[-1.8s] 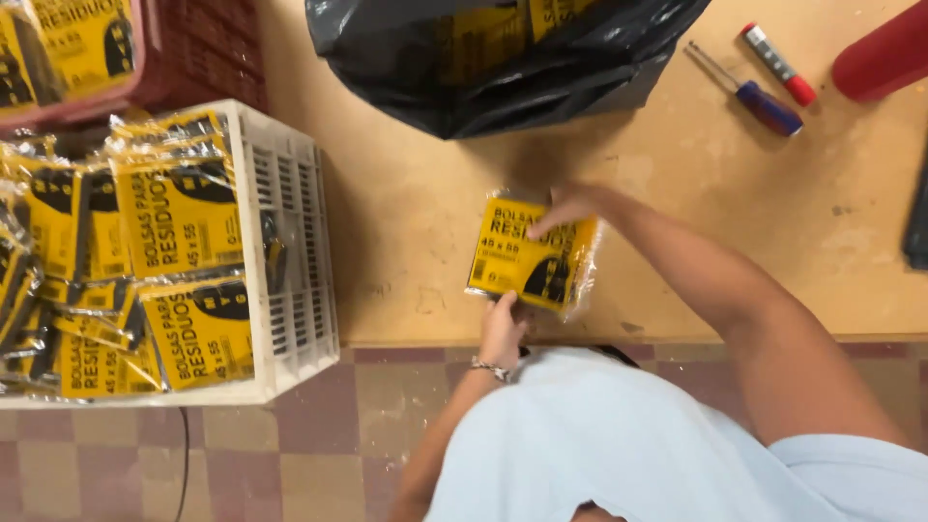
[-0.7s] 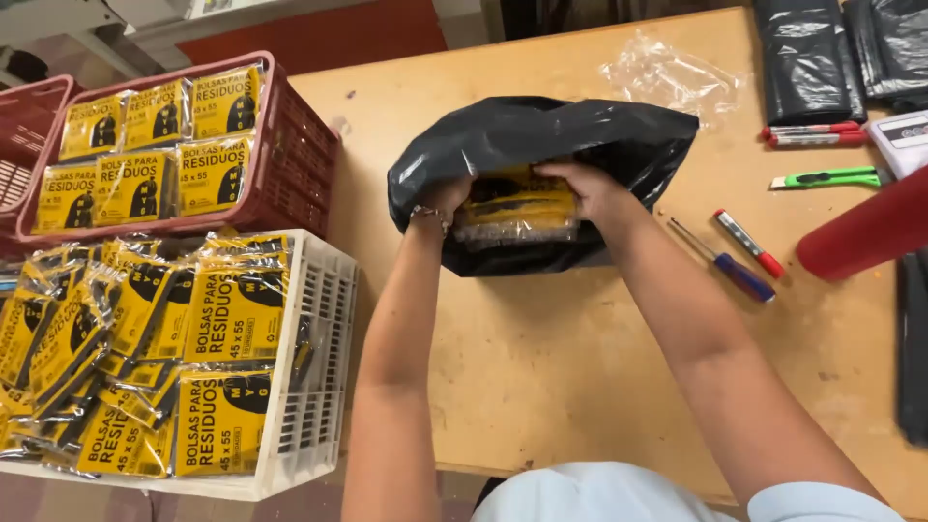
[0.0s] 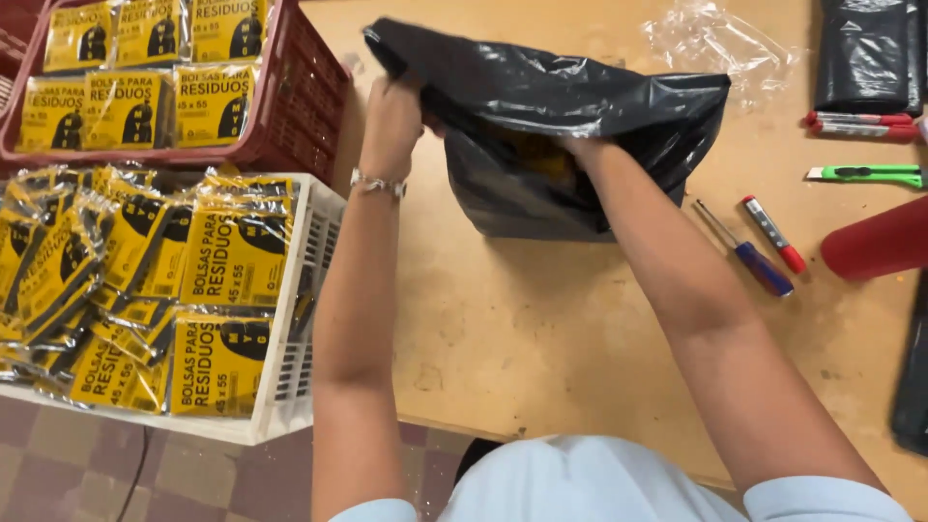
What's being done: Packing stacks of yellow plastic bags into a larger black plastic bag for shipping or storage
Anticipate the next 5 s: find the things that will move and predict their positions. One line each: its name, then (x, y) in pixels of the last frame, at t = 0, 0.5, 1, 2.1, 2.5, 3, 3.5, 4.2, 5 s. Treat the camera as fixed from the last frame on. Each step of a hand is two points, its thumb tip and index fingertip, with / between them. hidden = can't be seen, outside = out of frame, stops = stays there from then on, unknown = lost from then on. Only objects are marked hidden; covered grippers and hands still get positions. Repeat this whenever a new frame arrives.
large black plastic bag: (551, 138) (588, 134) (582, 237) stops
bunch of yellow bag packs: hidden hidden (92, 291) (96, 269) (98, 285) (67, 286) outside (453, 340) hidden
left hand: (426, 78)/(428, 100) (455, 87)/(459, 76) (144, 335)/(119, 312) (149, 286)/(153, 287) (88, 337)/(71, 333) (91, 328)/(60, 335) (67, 370)/outside (422, 351)/(390, 334) (410, 352)/(394, 340)

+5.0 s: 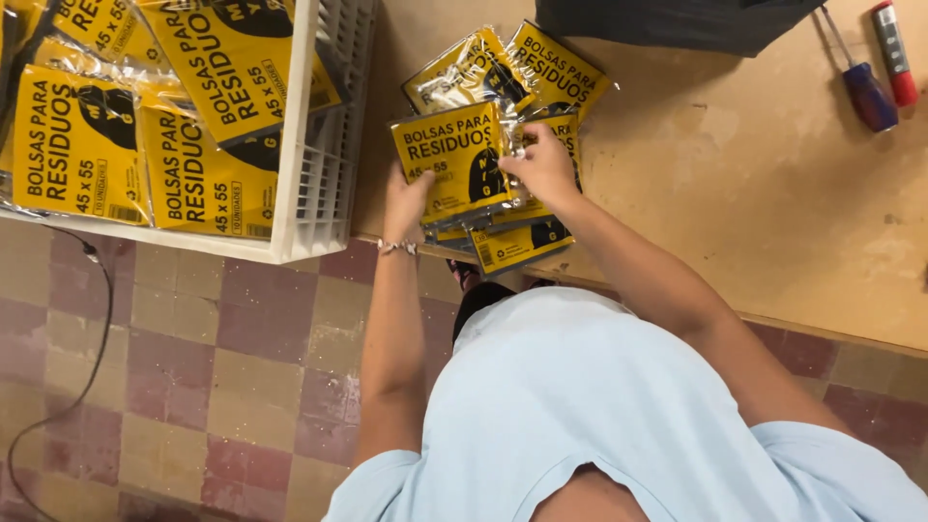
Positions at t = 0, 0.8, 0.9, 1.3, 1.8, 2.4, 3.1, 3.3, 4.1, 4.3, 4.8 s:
yellow bag pack: (452, 160) (663, 212) (662, 211) (662, 211) (662, 211) (662, 211) hidden hidden hidden hidden hidden
yellow bag pack: (464, 75) (464, 75) (464, 75) (465, 69) (516, 133) (580, 163) (704, 222) (684, 215) (633, 222) stops
yellow bag pack: hidden (534, 160) (534, 160) (534, 160) (534, 160) (534, 160) (534, 160) (534, 160) (460, 144) (459, 141) (514, 143)
left hand: (442, 170)/(417, 158) (611, 191)/(594, 183) (538, 157)/(520, 152) (437, 101)/(423, 95) (489, 157)/(471, 154) (545, 164)/(527, 147) (642, 230)/(619, 210) (628, 224)/(606, 198) (441, 149)/(418, 147) (448, 131)/(424, 133) (495, 138)/(483, 122)
right hand: (495, 166)/(515, 142) (720, 224)/(727, 223) (716, 206)/(725, 201) (509, 62)/(526, 34) (567, 154)/(576, 135) (573, 163)/(578, 160) (722, 209)/(737, 215) (709, 213)/(723, 214) (514, 189)/(507, 173) (510, 186)/(504, 170) (591, 128)/(594, 121)

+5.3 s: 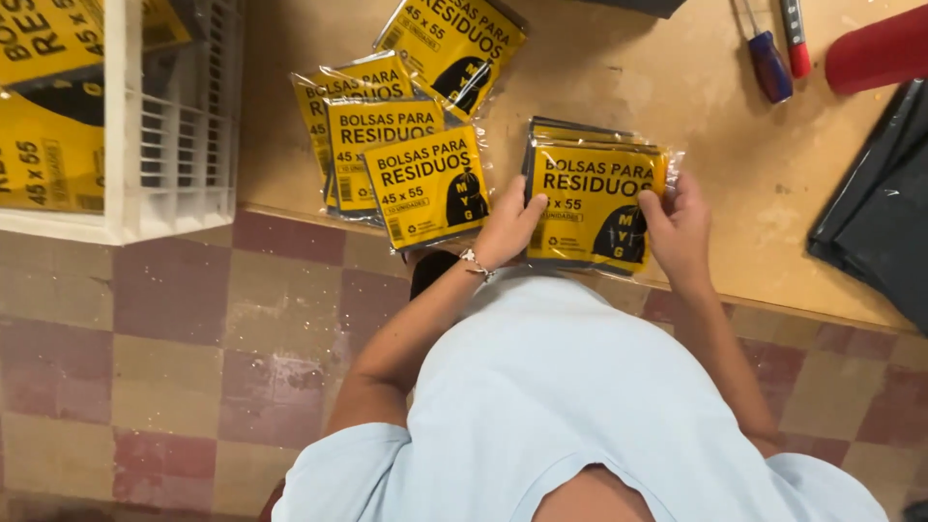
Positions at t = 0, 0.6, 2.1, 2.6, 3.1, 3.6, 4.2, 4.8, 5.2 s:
yellow bag pack: (594, 203) (596, 177) (592, 173) (596, 179) (598, 179) (573, 170) hidden hidden hidden
yellow bag pack: (452, 46) (452, 46) (452, 46) (452, 46) (466, 30) (486, 24) (602, 181) hidden hidden
yellow bag pack: (426, 186) (426, 186) (426, 186) (426, 186) (426, 186) (426, 186) (438, 176) (567, 174) (608, 178)
left hand: (547, 196)/(542, 188) (556, 186)/(534, 177) (545, 180)/(535, 164) (555, 181)/(541, 168) (492, 76)/(464, 40) (448, 3)/(444, 2) (410, 195)/(373, 185) (514, 177)/(506, 158) (569, 179)/(546, 148)
right hand: (639, 190)/(642, 176) (653, 167)/(650, 181) (620, 182)/(638, 169) (622, 183)/(636, 169) (628, 175)/(641, 177) (587, 136)/(604, 97) (478, 200)/(484, 183) (627, 177)/(626, 179) (649, 182)/(672, 174)

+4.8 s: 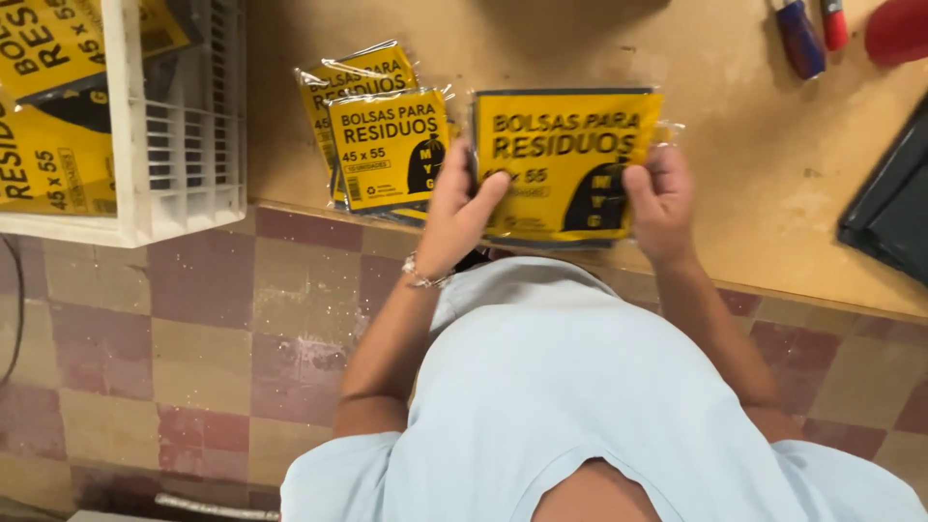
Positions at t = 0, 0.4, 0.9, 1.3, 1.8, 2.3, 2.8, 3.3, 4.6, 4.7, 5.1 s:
yellow bag pack: (563, 164) (613, 165) (605, 161) (605, 161) (605, 161) hidden hidden hidden hidden hidden hidden
yellow bag pack: (389, 149) (389, 149) (392, 143) (407, 161) (467, 186) hidden hidden hidden hidden hidden hidden
stack of yellow bag packs: hidden hidden hidden hidden hidden (608, 166) (623, 175) (639, 179) (571, 161) outside outside
left hand: (505, 169)/(497, 149) (572, 166)/(548, 134) (393, 152)/(334, 131) (368, 155)/(340, 138) (424, 202)/(409, 164) (576, 152)/(550, 125) (590, 130)/(542, 81) (569, 189)/(538, 230) (571, 178)/(501, 132) outside outside
right hand: (629, 165)/(629, 167) (659, 167)/(683, 159) (601, 153)/(614, 122) (428, 210)/(426, 175) (512, 168)/(518, 190) (675, 158)/(671, 156) (678, 132)/(739, 93) (647, 56)/(661, 40) (575, 140)/(581, 89) outside outside

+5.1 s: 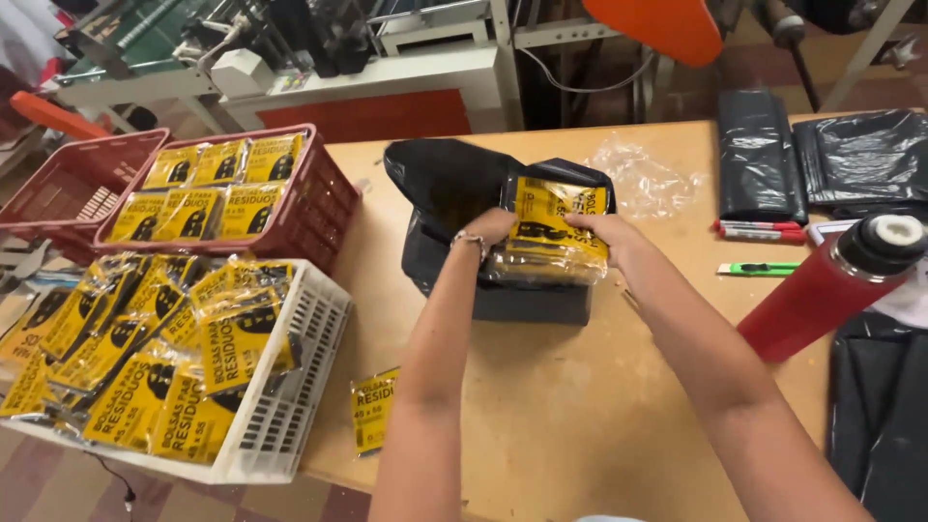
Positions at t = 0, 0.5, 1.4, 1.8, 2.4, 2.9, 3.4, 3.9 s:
large black plastic bag: (493, 232) (500, 231) (502, 232) (512, 232) (516, 212) (504, 227) (508, 229) (490, 235)
stack of yellow bag packs: (554, 228) (543, 236) (543, 242) (547, 232) (535, 234) (522, 255) (526, 254) (534, 225)
left hand: (514, 215)/(507, 228) (545, 274)/(508, 303) (570, 306)/(557, 311) (568, 307)/(562, 311) (573, 305)/(571, 295) (564, 325)/(533, 320) (554, 306)/(522, 323) (414, 268)/(403, 258)
right hand: (558, 217)/(571, 222) (550, 222)/(569, 221) (549, 235)/(563, 220) (602, 192)/(613, 170) (580, 133)/(577, 130) (507, 203)/(507, 193) (500, 215)/(517, 199) (575, 284)/(574, 247)

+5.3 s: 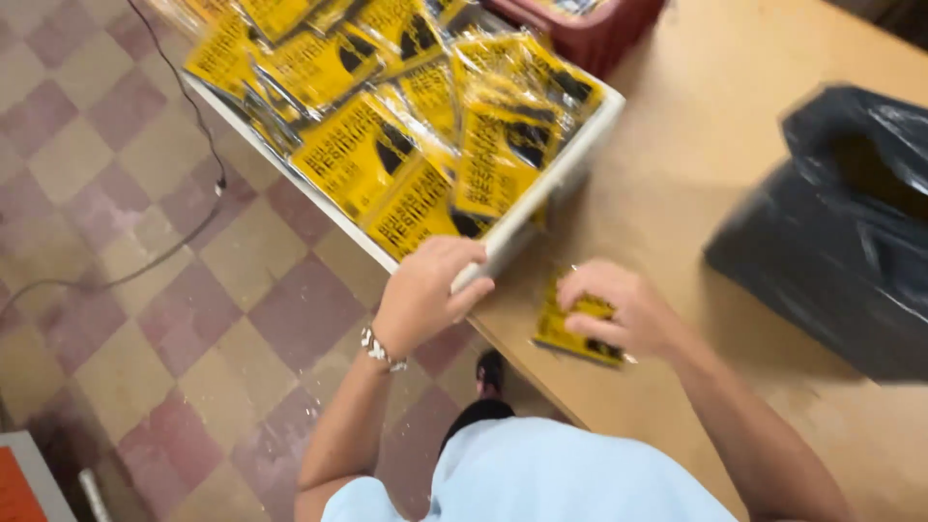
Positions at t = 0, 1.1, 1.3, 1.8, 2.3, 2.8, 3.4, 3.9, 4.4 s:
bunch of yellow bag packs: (508, 138) (501, 83) (532, 143) (743, 442) (761, 478) (765, 482) stops
yellow bag pack: hidden hidden hidden hidden hidden hidden (645, 392) (584, 316) (627, 355)
left hand: (491, 284)/(485, 263) (449, 239)/(439, 213) (463, 241)/(435, 191) (709, 448)/(694, 419) (735, 462)/(720, 430) (746, 457)/(730, 425) (625, 392)/(599, 355) (554, 317)/(541, 296) (602, 342)/(614, 310)
right hand: (563, 323)/(563, 309) (509, 128)/(512, 87) (534, 142)/(540, 145) (756, 459)/(784, 458) outside outside (690, 411)/(704, 413) (631, 330)/(635, 319) (698, 414)/(717, 406)

